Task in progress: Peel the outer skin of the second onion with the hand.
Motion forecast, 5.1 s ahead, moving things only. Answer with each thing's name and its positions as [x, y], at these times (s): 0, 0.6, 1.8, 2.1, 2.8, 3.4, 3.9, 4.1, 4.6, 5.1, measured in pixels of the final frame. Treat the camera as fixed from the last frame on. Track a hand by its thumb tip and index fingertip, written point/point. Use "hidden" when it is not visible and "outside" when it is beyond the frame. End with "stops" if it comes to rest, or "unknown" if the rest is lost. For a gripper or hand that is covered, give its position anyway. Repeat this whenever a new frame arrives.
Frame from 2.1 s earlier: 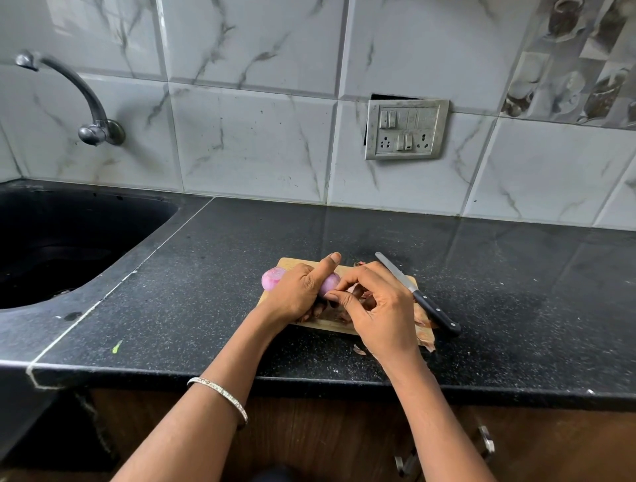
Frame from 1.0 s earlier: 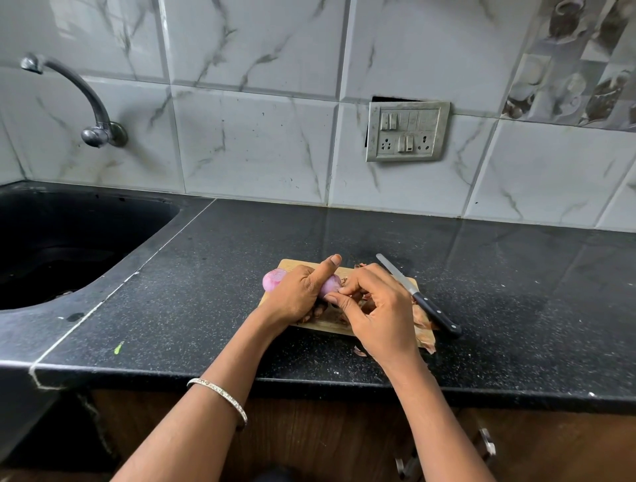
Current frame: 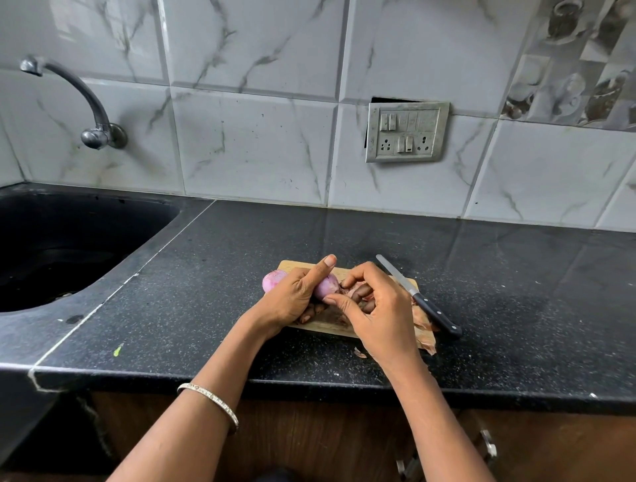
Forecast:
left hand: [336, 256]/[328, 304] [334, 255]/[328, 303] [335, 256]/[328, 305] [335, 256]/[330, 304] [333, 256]/[329, 307] [336, 251]/[323, 303] [341, 250]/[327, 302] [341, 250]/[328, 305] [336, 272]/[342, 273] [343, 282]/[341, 279]
right hand: [327, 294]/[346, 288] [325, 293]/[339, 284] [328, 295]/[341, 293] [327, 294]/[343, 284] [328, 294]/[342, 295] [328, 291]/[340, 291] [329, 289]/[339, 286] [330, 289]/[344, 288] [385, 260]/[390, 286] [427, 306]/[428, 301]

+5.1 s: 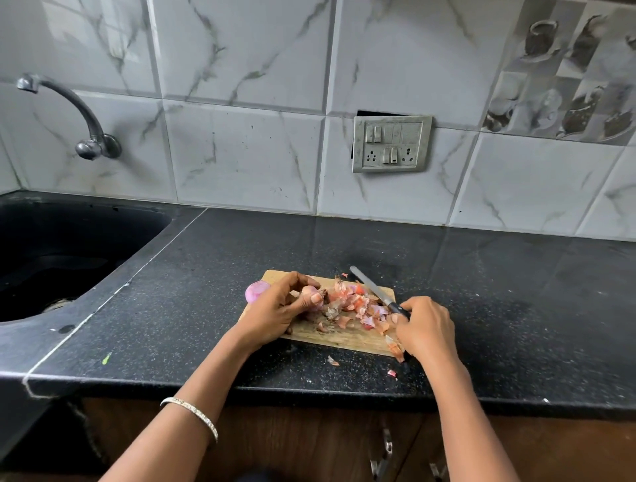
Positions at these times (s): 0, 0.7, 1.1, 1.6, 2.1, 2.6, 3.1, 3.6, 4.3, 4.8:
small purple onion: [313, 297] [303, 304] [302, 302] [302, 303] [303, 304] [303, 304] [304, 305] [302, 305] [290, 284] [312, 275]
black-handled knife: [394, 307] [347, 316] [331, 322] [328, 317] [323, 311] [322, 310] [323, 314] [322, 325] [322, 327] [374, 297]
left hand: [319, 294]/[318, 290] [308, 321]/[304, 291] [305, 318]/[303, 292] [304, 319]/[304, 297] [304, 321]/[306, 299] [305, 322]/[304, 298] [306, 322]/[306, 298] [301, 320]/[302, 296] [294, 298]/[292, 265] [319, 286]/[312, 264]
right hand: [399, 315]/[402, 311] [353, 310]/[351, 322] [333, 320]/[329, 297] [333, 316]/[330, 288] [325, 307]/[322, 284] [324, 307]/[320, 289] [324, 318]/[322, 293] [327, 331]/[327, 300] [329, 334]/[326, 303] [378, 300]/[371, 284]

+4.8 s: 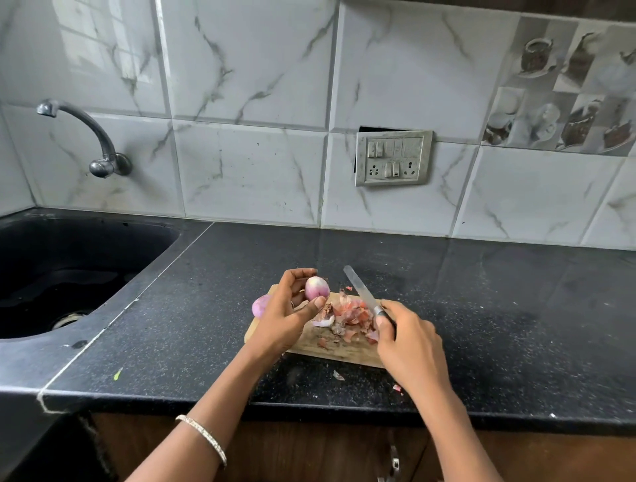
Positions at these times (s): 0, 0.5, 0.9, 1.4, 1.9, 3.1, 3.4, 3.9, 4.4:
small purple onion: [317, 289] [323, 289] [319, 290] [321, 296] [321, 293] [317, 295] [320, 296] [326, 302] [328, 306]
black-handled knife: [379, 311] [400, 310] stops
left hand: [324, 300]/[317, 278] [324, 297]/[325, 276] [313, 299]/[323, 278] [323, 305]/[327, 284] [324, 299]/[324, 283] [318, 290]/[317, 287] [320, 287]/[327, 278] [327, 294]/[338, 283] [328, 304]/[338, 297]
right hand: [382, 314]/[375, 298] [400, 315]/[403, 303] [328, 295]/[325, 278] [332, 301]/[331, 284] [337, 302]/[332, 280] [329, 304]/[330, 303] [338, 295]/[337, 291] [339, 293]/[337, 294] [344, 291]/[344, 287]

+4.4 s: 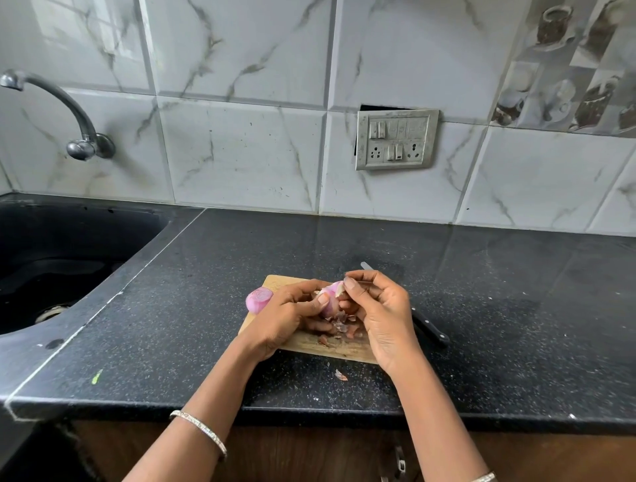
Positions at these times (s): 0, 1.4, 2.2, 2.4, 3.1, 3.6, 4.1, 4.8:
small purple onion: [329, 300] [321, 298] [313, 293] [313, 293] [322, 295] stops
left hand: [329, 297]/[339, 290] [320, 278]/[337, 292] [303, 284]/[327, 286] [303, 283]/[326, 287] [318, 290]/[328, 285] [321, 287]/[322, 285] [329, 285]/[333, 289] [322, 282]/[337, 289]
right hand: [346, 283]/[346, 279] [334, 291]/[336, 272] [350, 302]/[341, 306] [351, 297]/[345, 281] [328, 300]/[333, 299] [334, 299]/[335, 301] [336, 291]/[338, 286] [339, 289]/[337, 289]

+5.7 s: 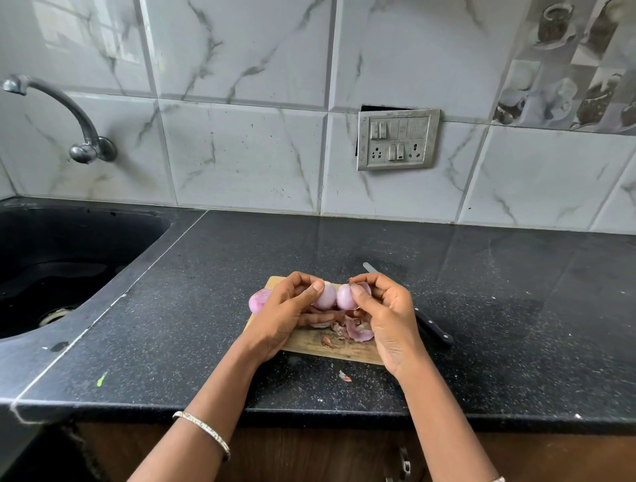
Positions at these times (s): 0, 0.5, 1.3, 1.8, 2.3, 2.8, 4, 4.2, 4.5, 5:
small purple onion: [324, 295] [318, 291] [336, 298] [308, 281] [286, 284] [284, 283] [301, 287] [301, 287] [299, 292] [297, 301]
left hand: [323, 284]/[325, 288] [311, 274]/[326, 289] [317, 303]/[319, 282] [307, 295]/[297, 261] [264, 295]/[259, 274] [278, 301]/[261, 273] [299, 293]/[304, 267] [299, 289]/[306, 265] [297, 285]/[312, 274] [297, 289]/[313, 290]
right hand: [350, 289]/[351, 289] [349, 299]/[346, 292] [332, 271]/[332, 282] [299, 287]/[301, 266] [276, 288]/[282, 272] [277, 289]/[283, 269] [315, 287]/[314, 276] [317, 288]/[313, 275] [314, 289]/[309, 280] [315, 293]/[310, 289]

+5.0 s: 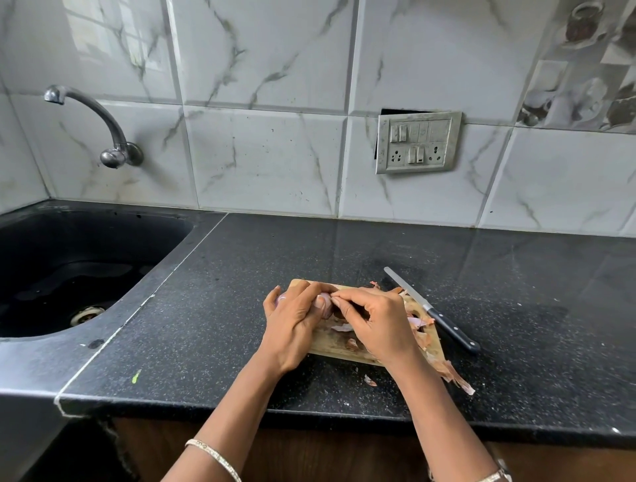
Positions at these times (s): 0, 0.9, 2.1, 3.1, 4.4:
left hand: [323, 293]/[338, 294] [326, 290]/[335, 289] [324, 290]/[338, 286] [327, 288]/[333, 283] [324, 302]/[323, 282]

